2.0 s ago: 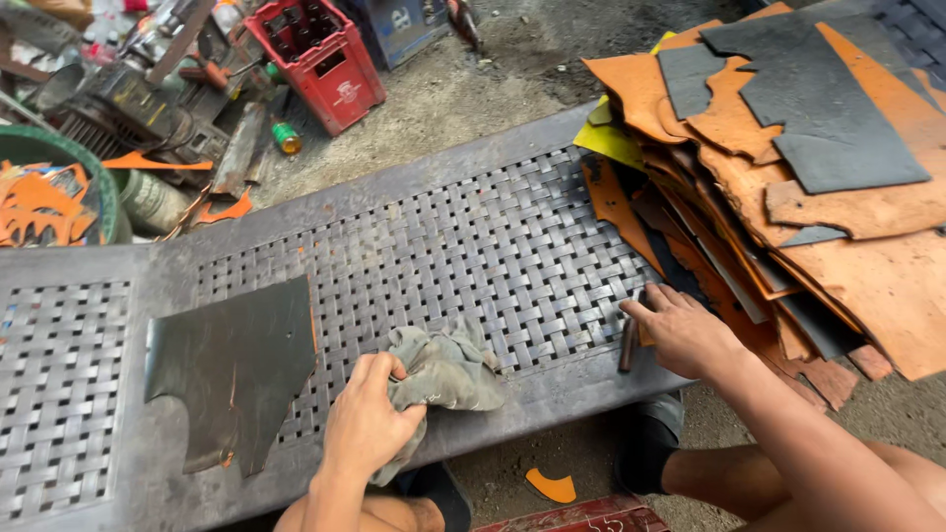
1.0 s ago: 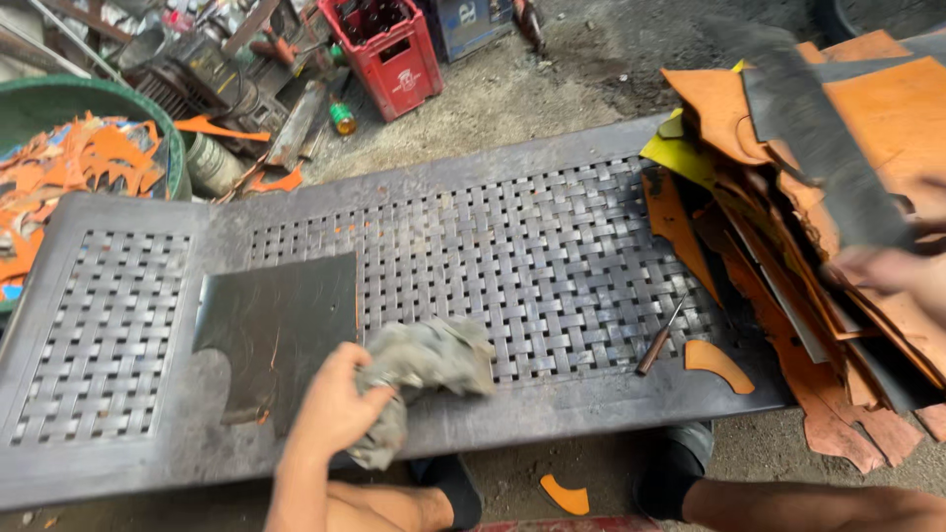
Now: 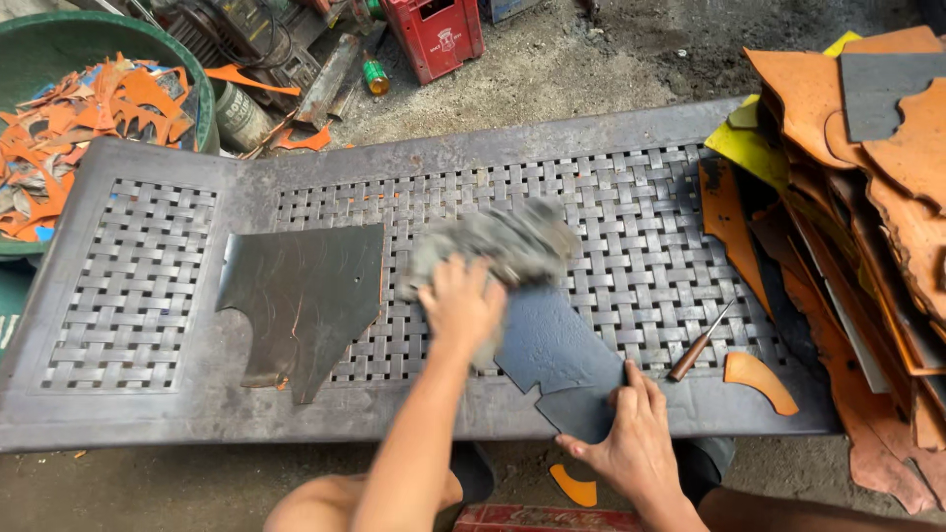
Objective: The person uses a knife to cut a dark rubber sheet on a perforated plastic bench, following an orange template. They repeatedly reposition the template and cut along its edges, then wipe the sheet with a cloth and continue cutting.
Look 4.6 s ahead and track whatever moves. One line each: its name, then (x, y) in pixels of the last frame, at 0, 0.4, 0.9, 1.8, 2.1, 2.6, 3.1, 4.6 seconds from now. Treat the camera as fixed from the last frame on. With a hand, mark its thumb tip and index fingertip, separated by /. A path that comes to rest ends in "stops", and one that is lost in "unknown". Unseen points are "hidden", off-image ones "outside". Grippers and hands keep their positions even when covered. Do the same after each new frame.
gray-green cloth rag: (495, 251) (503, 308) (397, 265) (349, 326) (328, 389) (324, 396) (487, 356) (433, 403)
notched dark blue-gray rubber sheet: (559, 359) (576, 367) (537, 341) (534, 371) (519, 386) (525, 367) (599, 282) (584, 325)
left hand: (496, 290)/(483, 269) (528, 333)/(499, 292) (420, 238)/(411, 222) (332, 291)/(328, 279) (287, 365)/(285, 359) (278, 371)/(280, 364) (577, 360)/(556, 322) (509, 403)/(498, 394)
right hand: (564, 441)/(616, 393) (568, 445)/(616, 394) (557, 445)/(612, 402) (539, 474)/(596, 423) (507, 369)/(518, 273) (539, 336)/(613, 285) (613, 325)/(625, 286) (531, 365)/(562, 311)

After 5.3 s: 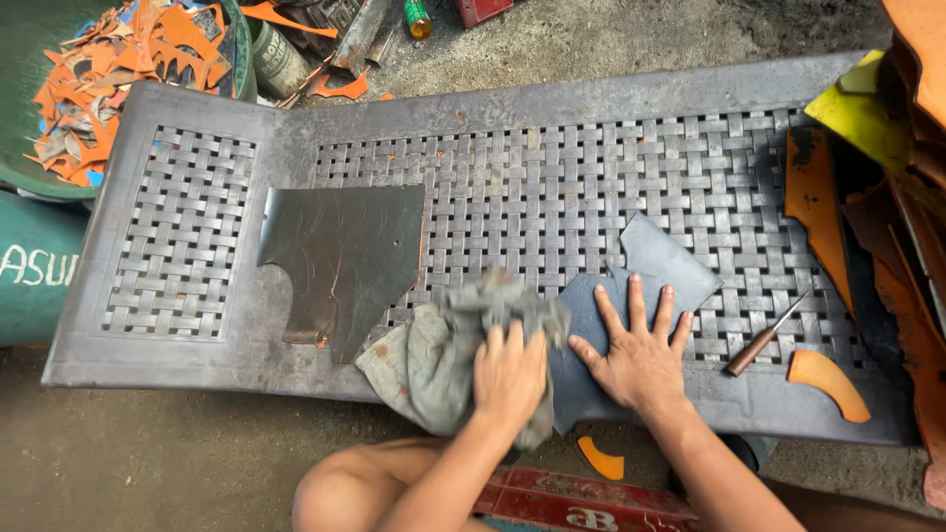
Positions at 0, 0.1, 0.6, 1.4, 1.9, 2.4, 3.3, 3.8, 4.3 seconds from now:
gray-green cloth rag: (466, 355) (464, 334) (465, 322) (481, 345) (410, 378) (403, 323) (383, 269) (393, 306) (385, 312)
notched dark blue-gray rubber sheet: (628, 307) (624, 310) (621, 303) (611, 304) (574, 324) (570, 332) (570, 325) (582, 316) (562, 353)
left hand: (542, 351)/(538, 341) (542, 321)/(536, 315) (539, 298)/(535, 292) (543, 364)/(545, 335) (487, 363)/(479, 338) (481, 267)/(472, 253) (407, 244)/(393, 232) (444, 318)/(427, 283) (435, 316)/(423, 284)
right hand: (570, 337)/(601, 284) (573, 335)/(607, 284) (571, 333)/(604, 282) (643, 284)/(684, 245) (629, 316)/(702, 286) (638, 416)/(656, 351) (636, 428)/(655, 338) (660, 392)/(679, 365) (588, 467)/(599, 457)

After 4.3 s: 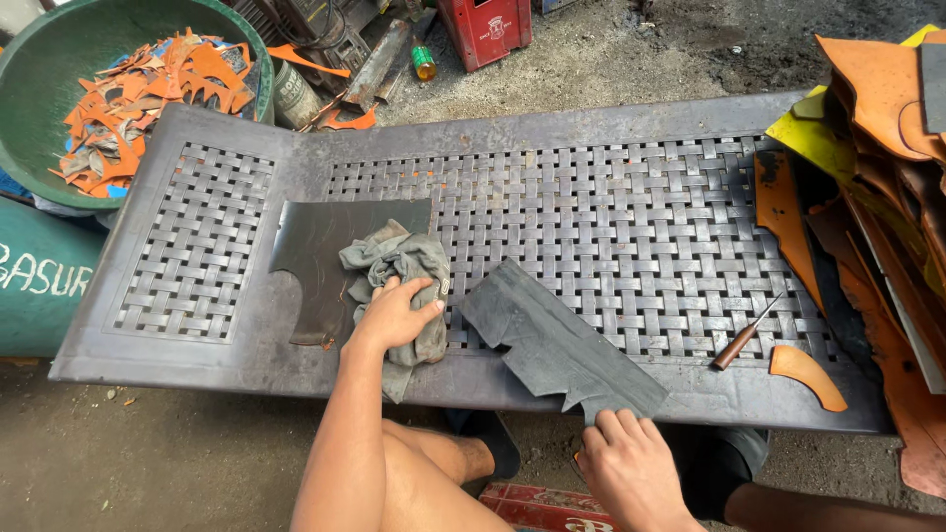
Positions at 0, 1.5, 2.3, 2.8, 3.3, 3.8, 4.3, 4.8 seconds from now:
notched dark blue-gray rubber sheet: (559, 344) (598, 288) (607, 301) (625, 332) (663, 337) (687, 342) stops
curved orange template: (809, 372) (809, 372) (809, 372) (795, 350) (863, 368) (609, 337) (587, 329) (586, 321)
wooden-handled pointed knife: (741, 340) (869, 343) (721, 298) (808, 363) (848, 375) (627, 370) (613, 365) (609, 363)
left hand: (440, 307)/(429, 278) (660, 402)/(656, 320) (552, 340)/(514, 302) (557, 345)/(527, 325) (570, 341)/(561, 324) (573, 340)/(575, 325) (585, 357)/(579, 317) (587, 350)/(579, 311)
right hand: (583, 450)/(593, 440) (826, 334)/(847, 334) (695, 310)/(738, 285) (792, 372)/(813, 348) (840, 386)/(860, 371) (618, 367)/(609, 348) (597, 366)/(598, 328) (596, 359)/(598, 324)

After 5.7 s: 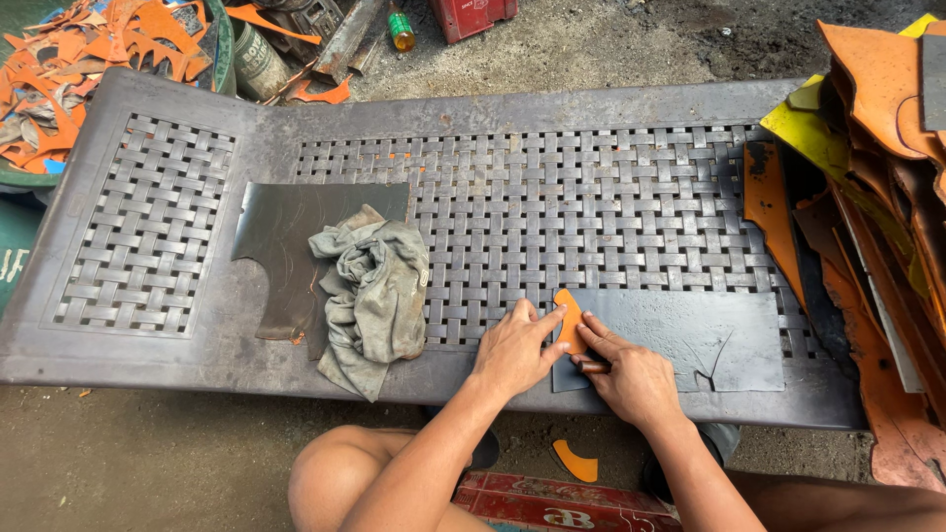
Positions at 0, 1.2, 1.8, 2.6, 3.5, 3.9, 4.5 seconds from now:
wooden-handled pointed knife: (593, 366) (593, 367) (593, 368) (714, 285) (633, 273) (632, 275) (628, 361)
left hand: (564, 345)/(563, 312) (549, 332)/(561, 313) (569, 350)/(564, 309) (550, 332)/(566, 302) (551, 340)/(561, 316) (551, 340)/(563, 309) (557, 335)/(561, 312)
right hand: (577, 362)/(581, 324) (581, 366)/(581, 325) (582, 368)/(579, 323) (690, 263)/(662, 284) (608, 269)/(591, 279) (605, 269)/(590, 280) (600, 336)/(602, 346)

